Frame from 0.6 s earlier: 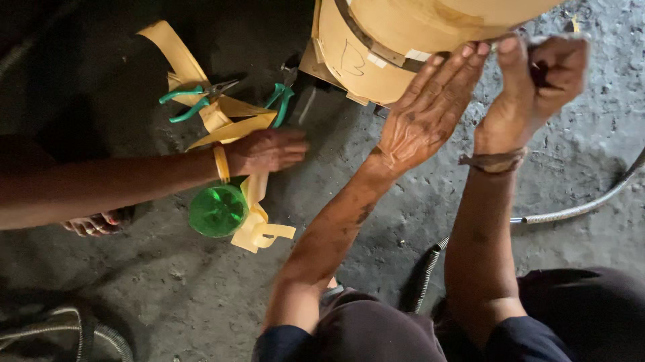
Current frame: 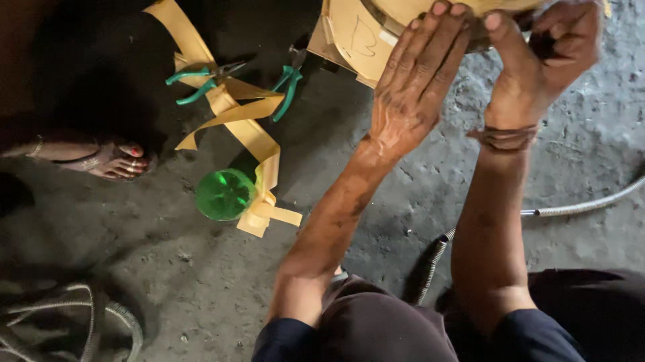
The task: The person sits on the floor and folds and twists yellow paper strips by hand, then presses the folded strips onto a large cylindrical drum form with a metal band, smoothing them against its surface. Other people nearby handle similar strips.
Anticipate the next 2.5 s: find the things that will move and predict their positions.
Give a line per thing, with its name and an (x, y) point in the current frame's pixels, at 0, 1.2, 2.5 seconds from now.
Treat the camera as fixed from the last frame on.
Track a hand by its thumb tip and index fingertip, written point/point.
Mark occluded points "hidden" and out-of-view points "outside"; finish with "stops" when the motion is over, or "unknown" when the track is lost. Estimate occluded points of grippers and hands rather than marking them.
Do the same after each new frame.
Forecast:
large yellow drum with metal band: (433, 20) outside outside
left hand: (430, 65)/(461, 30) (526, 8)/outside (406, 70)/(424, 32)
right hand: (501, 22)/(536, 37) outside/(565, 27) (485, 25)/(507, 54)

